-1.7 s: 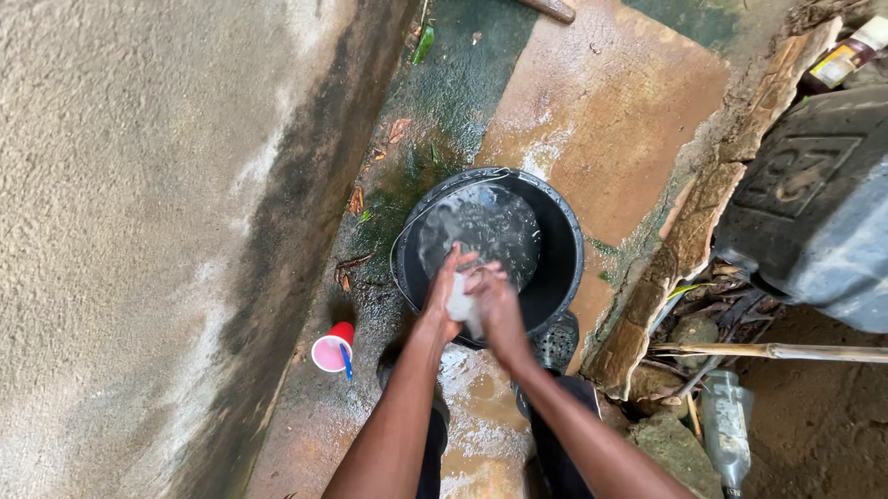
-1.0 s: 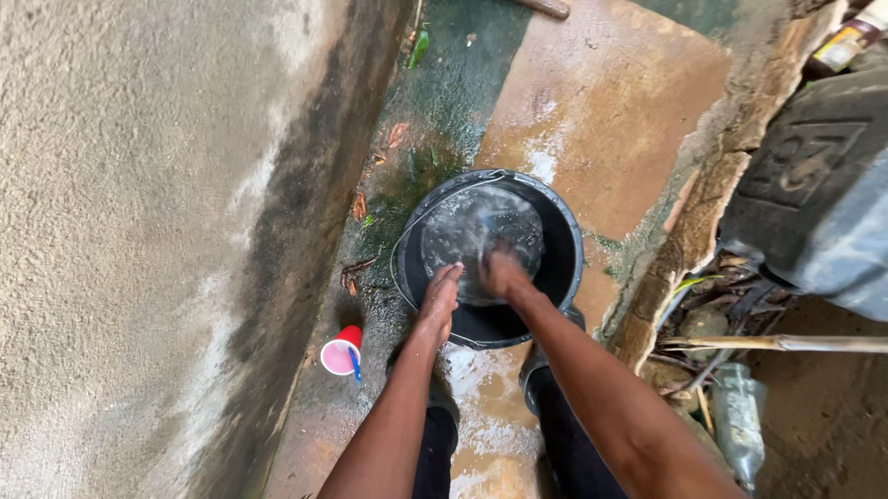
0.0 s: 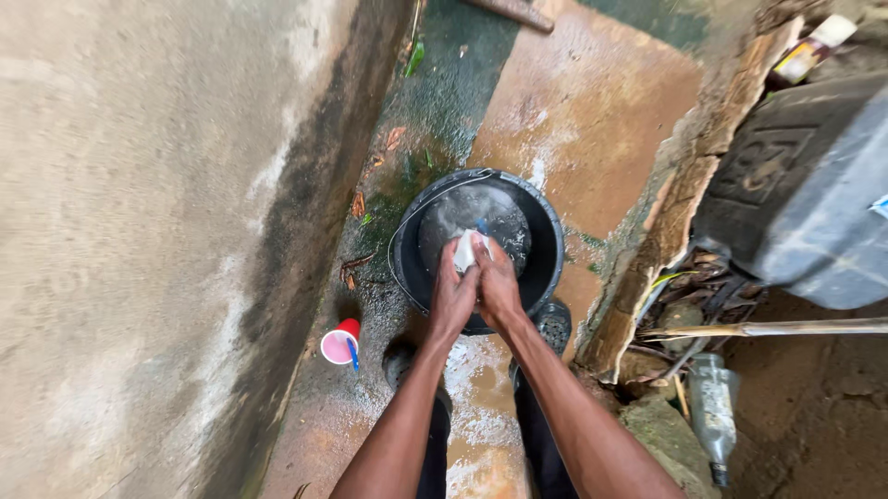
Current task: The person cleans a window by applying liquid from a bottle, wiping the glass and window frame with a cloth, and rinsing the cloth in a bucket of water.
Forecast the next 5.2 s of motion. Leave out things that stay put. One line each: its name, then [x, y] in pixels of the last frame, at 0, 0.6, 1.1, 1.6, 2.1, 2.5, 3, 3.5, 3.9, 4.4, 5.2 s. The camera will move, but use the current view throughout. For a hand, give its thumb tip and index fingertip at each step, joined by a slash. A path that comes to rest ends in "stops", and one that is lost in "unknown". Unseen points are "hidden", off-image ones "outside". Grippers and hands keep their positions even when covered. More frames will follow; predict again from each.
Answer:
white cloth: [469, 251] [482, 297] outside hidden hidden hidden hidden hidden hidden hidden hidden
left hand: [472, 265]/[461, 239] [522, 413]/[504, 344] unknown
right hand: [480, 243]/[469, 234] [470, 255]/[465, 270] outside unknown

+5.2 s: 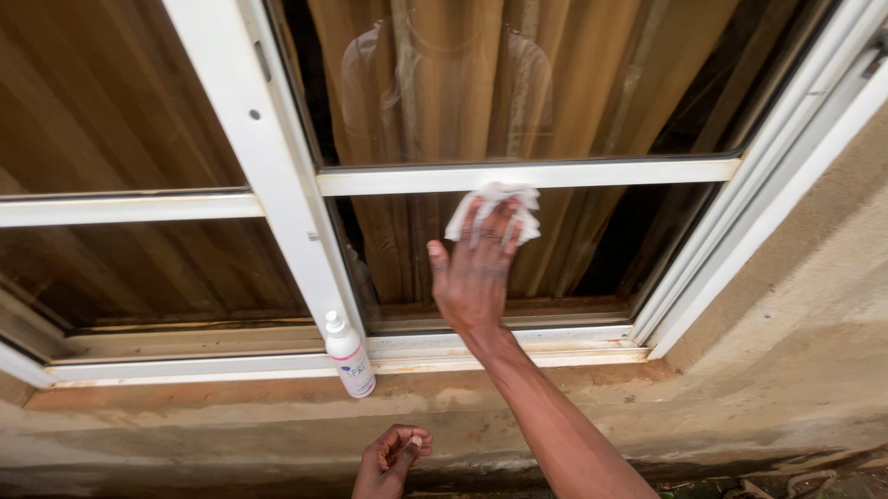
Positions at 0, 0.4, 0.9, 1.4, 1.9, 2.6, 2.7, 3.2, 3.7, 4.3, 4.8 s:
white cloth: [494, 212] [361, 218] [618, 206] [406, 239] [588, 254] [379, 281] [386, 282] [628, 283] [405, 300] [610, 315] [492, 319]
white spray bottle with pink label: [348, 358] [348, 358] [348, 358] [348, 358] [348, 358] [348, 358] [348, 358] [345, 344] [313, 453] [385, 450] [371, 467]
left hand: [416, 439]/[426, 436] [399, 444]/[410, 443] [438, 438]/[446, 434] [398, 443]/[408, 441] [419, 441]/[429, 438] [370, 449]/[380, 446] [369, 448]/[377, 442] [375, 363]/[323, 347] [335, 471]/[309, 448] [411, 464]/[391, 439] [397, 483]/[382, 464]
right hand: [433, 243]/[482, 197] [363, 259]/[331, 218] [562, 229]/[612, 195] [379, 279]/[400, 233] [562, 277]/[572, 246] [392, 322]/[356, 287] [417, 322]/[367, 291] [603, 309]/[623, 271] [378, 334]/[379, 298] [583, 336]/[607, 305] [468, 330]/[500, 307]

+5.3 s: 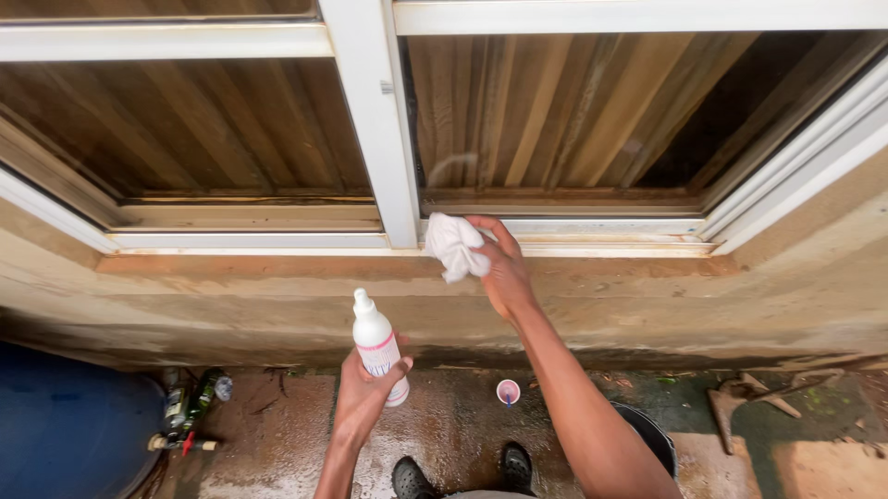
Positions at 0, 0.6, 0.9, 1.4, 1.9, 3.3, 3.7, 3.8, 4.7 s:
white cloth: [455, 245] [532, 323] [571, 322] [729, 193] [719, 197] [439, 198] [440, 91] [438, 69] [476, 182]
white spray bottle with pink label: [377, 348] [496, 327] [534, 341] [486, 324] [481, 323] [399, 331] [397, 304] [395, 297] [268, 403]
left hand: [408, 364]/[396, 338] [516, 359]/[521, 320] [553, 379]/[552, 345] [509, 350]/[510, 321] [504, 349]/[501, 322] [429, 350]/[427, 325] [428, 322]/[424, 302] [426, 312]/[421, 293] [312, 395]/[298, 385]
right hand: [475, 244]/[467, 223] [571, 336]/[572, 307] [570, 332]/[563, 313] [681, 220]/[745, 193] [667, 220]/[700, 183] [450, 223]/[425, 198] [446, 145]/[417, 108] [441, 119]/[415, 71] [484, 213]/[459, 190]

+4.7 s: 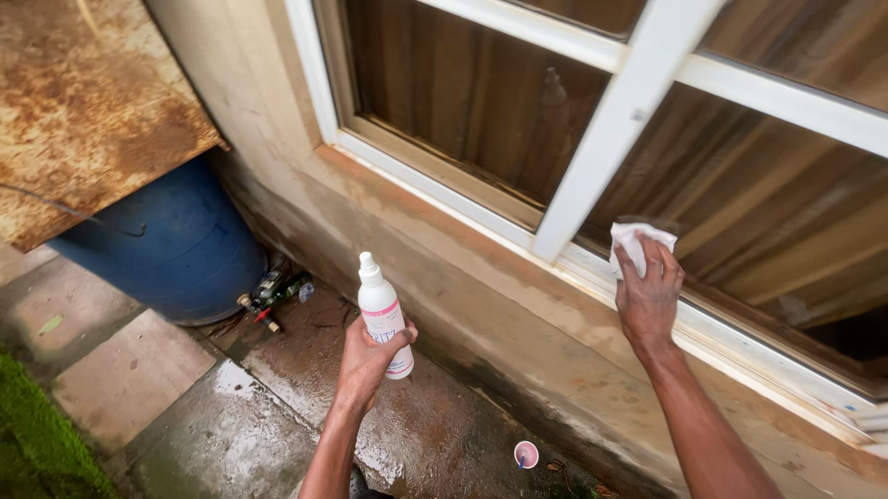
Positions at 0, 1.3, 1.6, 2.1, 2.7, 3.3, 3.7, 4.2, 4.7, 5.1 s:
white cloth: [640, 245] [129, 260] [89, 219] [70, 212] [113, 247] [150, 245] [145, 224] [147, 221] [281, 148] [252, 85]
white spray bottle with pink label: [383, 316] [90, 276] [53, 234] [45, 203] [103, 209] [78, 216] [80, 218] [106, 216] [170, 182] [181, 155]
left hand: [412, 332]/[404, 318] [113, 280]/[120, 265] [75, 241]/[82, 226] [41, 219]/[66, 206] [87, 228]/[117, 218] [70, 231]/[106, 188] [73, 227]/[116, 205] [98, 218]/[149, 207] [176, 183]/[198, 171] [190, 156]/[207, 141]
right hand: [629, 276]/[619, 243] [136, 238]/[136, 241] [84, 225]/[86, 190] [85, 210]/[96, 200] [130, 251]/[143, 256] [150, 244]/[170, 234] [150, 221]/[172, 213] [147, 218]/[179, 213] [278, 148]/[292, 140] [252, 74]/[261, 79]

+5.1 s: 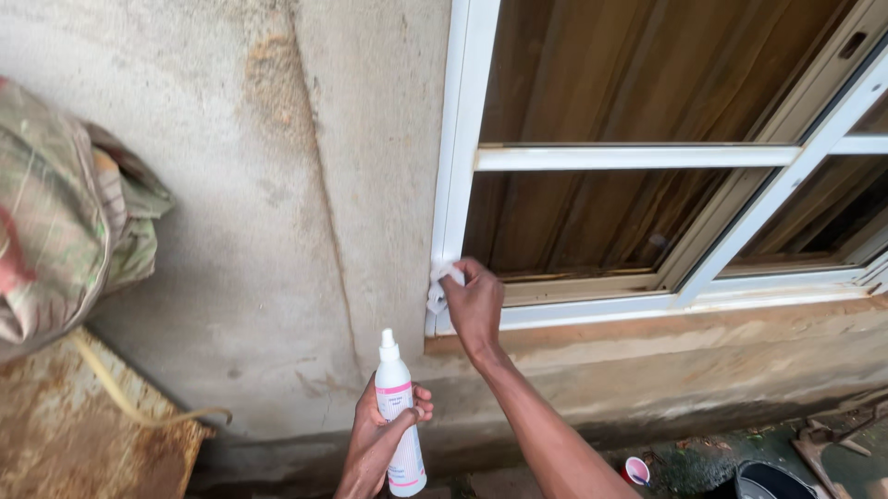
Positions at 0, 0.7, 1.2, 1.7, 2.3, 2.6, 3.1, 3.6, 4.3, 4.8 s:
white cloth: [443, 287] outside outside hidden outside [440, 167] [424, 308] [548, 348] [570, 353] [436, 302]
white spray bottle with pink label: [398, 414] [425, 99] outside outside outside [415, 230] [404, 366] [497, 397] [557, 388] [467, 365]
left hand: [418, 407]/[412, 377] [470, 116]/outside outside unknown
right hand: [443, 276]/[446, 276] outside unknown

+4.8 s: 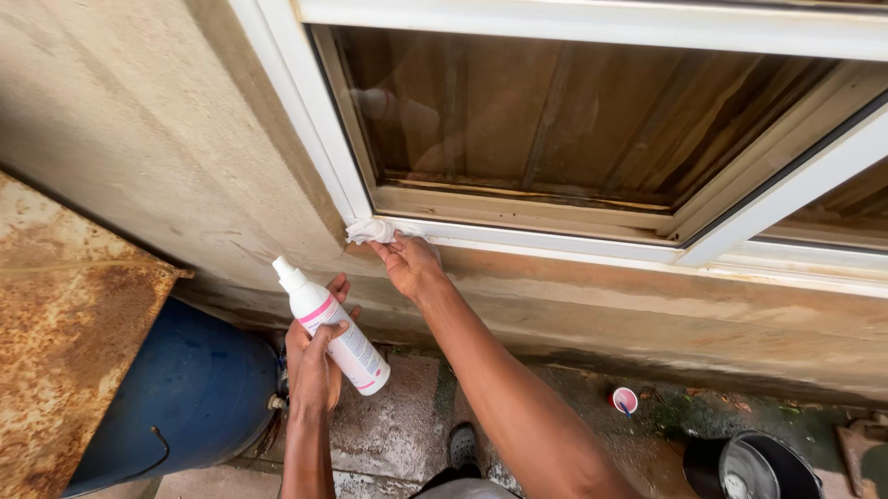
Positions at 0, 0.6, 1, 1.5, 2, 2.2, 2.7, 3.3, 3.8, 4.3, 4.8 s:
white cloth: [372, 231] [424, 240] [484, 247] [578, 257] [652, 258] [665, 265] [777, 331] [800, 282] [775, 270] outside outside
white spray bottle with pink label: [332, 327] [368, 309] [417, 309] [520, 314] [622, 317] [648, 326] [737, 356] [728, 346] [706, 335] [764, 341] outside
left hand: [343, 326]/[337, 290] [379, 312]/[376, 276] [430, 316]/[425, 272] [534, 321]/[527, 282] [640, 326]/[627, 283] [668, 334]/[650, 292] [754, 367]/[745, 329] [743, 354]/[748, 325] [717, 344]/[731, 317] [779, 353]/[789, 325] outside
right hand: [397, 233]/[386, 231] [440, 242]/[431, 235] [503, 253]/[492, 245] [597, 268]/[584, 255] [674, 271]/[658, 258] [686, 275]/[669, 261] [794, 321]/[773, 300] [808, 305]/[805, 272] [792, 286]/[764, 262] outside/[887, 278] outside

